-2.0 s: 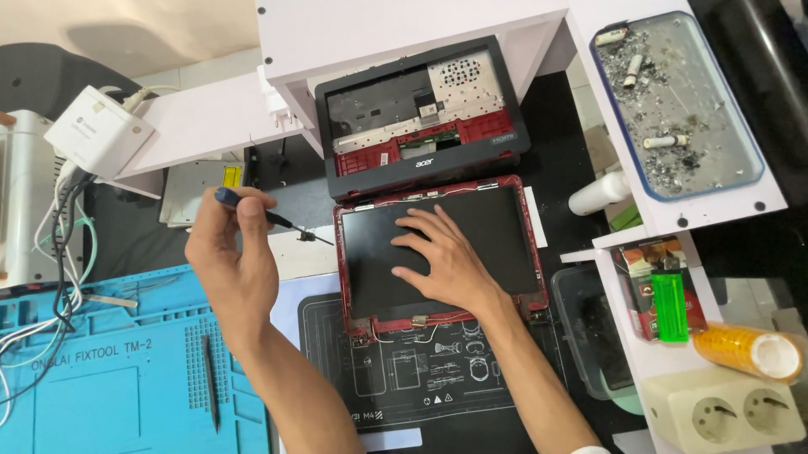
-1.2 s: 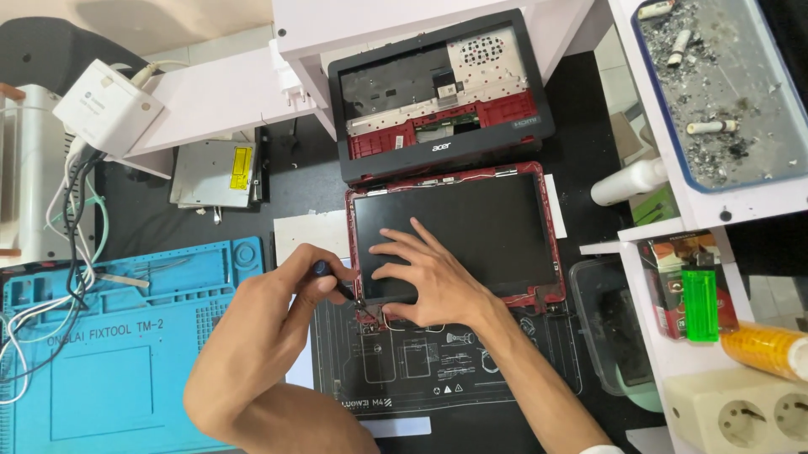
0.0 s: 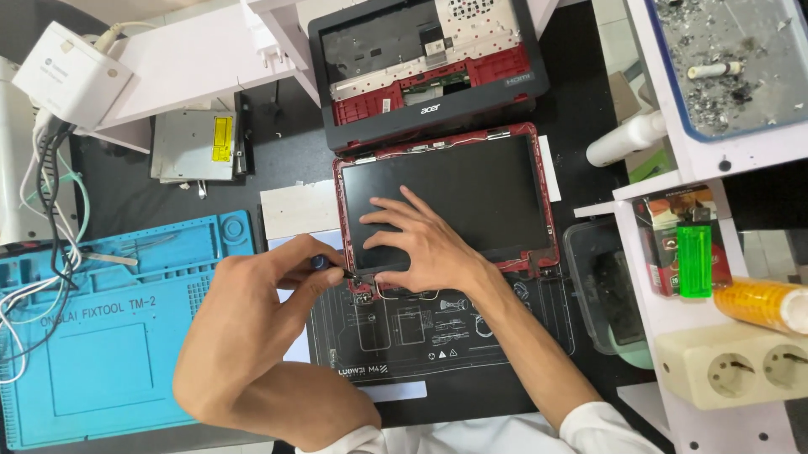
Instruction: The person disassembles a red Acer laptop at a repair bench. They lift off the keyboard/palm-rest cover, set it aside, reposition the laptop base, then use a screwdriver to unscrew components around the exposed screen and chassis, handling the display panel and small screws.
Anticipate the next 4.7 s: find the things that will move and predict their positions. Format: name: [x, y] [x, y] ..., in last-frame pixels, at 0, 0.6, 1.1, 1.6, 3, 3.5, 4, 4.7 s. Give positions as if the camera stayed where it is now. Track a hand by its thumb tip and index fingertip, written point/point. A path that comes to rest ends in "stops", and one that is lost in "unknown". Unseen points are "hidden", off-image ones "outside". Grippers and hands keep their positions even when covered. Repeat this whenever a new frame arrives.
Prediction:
screwdriver with a dark blue handle: [340, 271] [323, 271] [327, 263] [332, 283] hidden [332, 287] [336, 292] [326, 288]
left hand: [338, 277]/[337, 258] [339, 259]/[300, 282] [344, 251]/[327, 261] [344, 285]/[321, 290] [352, 294]/[340, 278] [345, 291]/[327, 288] [354, 297]/[330, 291] [342, 288]/[323, 280]

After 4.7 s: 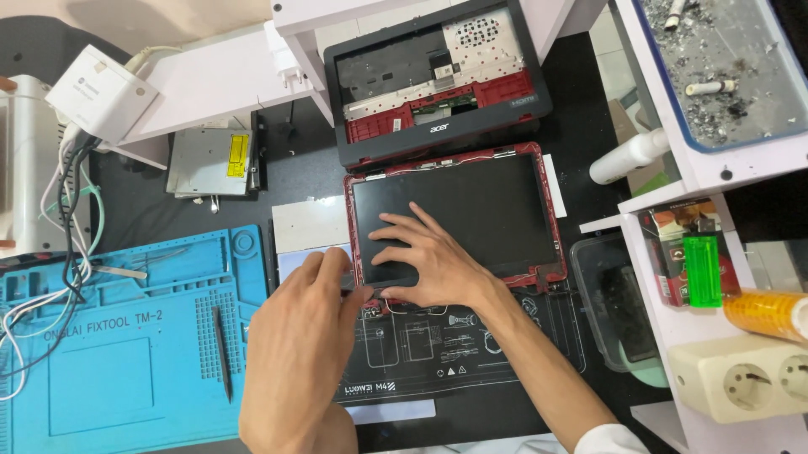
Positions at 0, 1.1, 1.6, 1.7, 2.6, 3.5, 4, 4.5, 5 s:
screwdriver with a dark blue handle: [345, 293] [324, 289] [321, 284] [318, 285] [361, 261] [309, 284] [308, 280] [314, 280] [341, 294]
left hand: [360, 292]/[341, 285] [348, 285]/[315, 293] [344, 283]/[313, 285] [341, 284]/[312, 287] [360, 275]/[365, 249] [325, 276]/[309, 281] [329, 272]/[312, 276] [333, 272]/[316, 278] [356, 302]/[345, 294]
right hand: [387, 299]/[380, 269] [394, 297]/[389, 291] [393, 293]/[397, 289] [394, 288]/[397, 285] [407, 255]/[398, 241] [384, 306]/[374, 279] [387, 303]/[377, 301] stops

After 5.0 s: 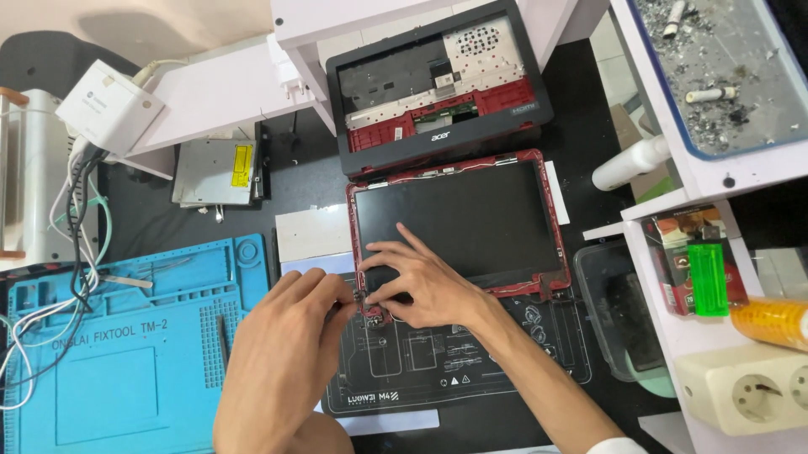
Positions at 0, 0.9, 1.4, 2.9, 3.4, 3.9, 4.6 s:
screwdriver with a dark blue handle: [337, 304] [327, 303] [322, 286] [318, 295] [310, 294] [310, 298] [306, 300]
left hand: [352, 311]/[341, 304] [340, 305]/[332, 293] [348, 274]/[318, 289] [334, 293]/[316, 276] [328, 290]/[312, 288] [323, 304]/[303, 297] [323, 296]/[300, 298]

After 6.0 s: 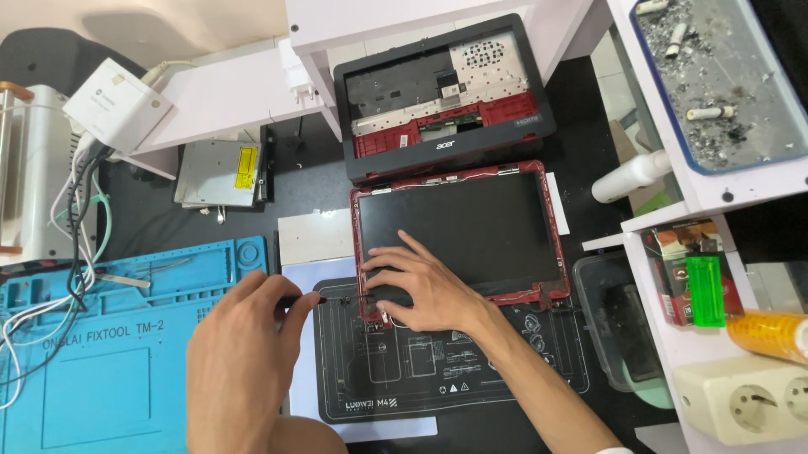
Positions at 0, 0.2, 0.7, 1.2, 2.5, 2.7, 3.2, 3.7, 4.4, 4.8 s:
screwdriver with a dark blue handle: [304, 300] [302, 295] [311, 296] [325, 290] [322, 310] [324, 314] [325, 310] stops
left hand: [313, 296]/[294, 303] [312, 292]/[291, 304] [309, 295]/[299, 296] [337, 287]/[323, 294] [329, 304]/[312, 307] [329, 305]/[309, 309] [338, 311]/[321, 310] [333, 302]/[307, 300] [343, 290]/[321, 300] [330, 308]/[315, 308]
right hand: [382, 309]/[371, 294] [381, 300]/[379, 288] [383, 293]/[382, 287] [383, 287]/[382, 279] [382, 322]/[385, 306] [382, 329]/[387, 310] [382, 342]/[381, 305] stops

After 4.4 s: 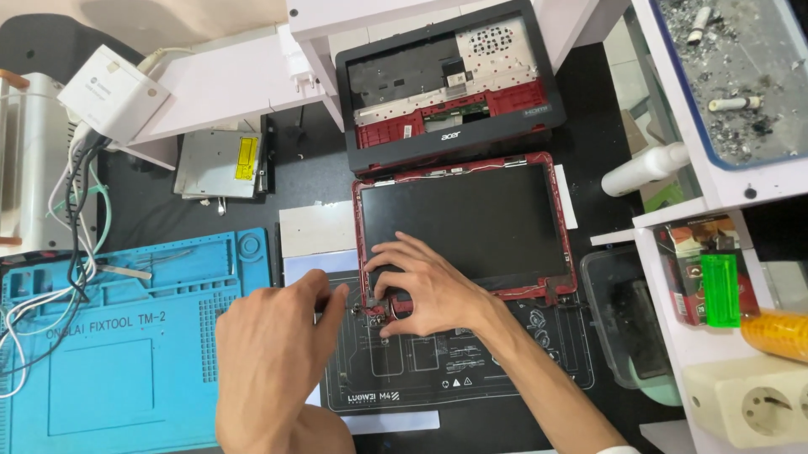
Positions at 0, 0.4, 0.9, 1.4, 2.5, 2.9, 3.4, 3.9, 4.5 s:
left hand: [343, 288]/[322, 298] [330, 307]/[314, 307] [338, 293]/[314, 291] [336, 301]/[311, 303] [337, 308]/[306, 315] [332, 306]/[315, 305] [319, 302]/[299, 304] stops

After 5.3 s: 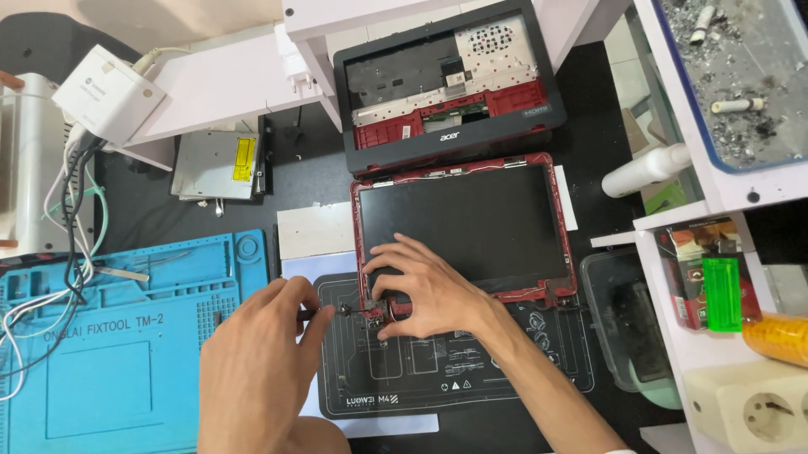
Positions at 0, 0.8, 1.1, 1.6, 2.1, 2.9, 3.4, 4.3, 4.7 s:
screwdriver with a dark blue handle: [321, 314] [313, 313] [307, 314] [303, 313] [305, 309] [311, 310] [319, 312] [317, 320] [316, 323]
left hand: [333, 309]/[305, 308] [320, 312]/[296, 312] [311, 313]/[287, 314] [310, 302]/[284, 313] [310, 298]/[287, 306] [313, 304]/[293, 311] [328, 308]/[305, 313] [326, 320]/[304, 318] [328, 316]/[302, 313]
right hand: [382, 342]/[383, 305] [388, 348]/[365, 295] [387, 348]/[367, 297] [384, 346]/[373, 302] [385, 348]/[366, 294] stops

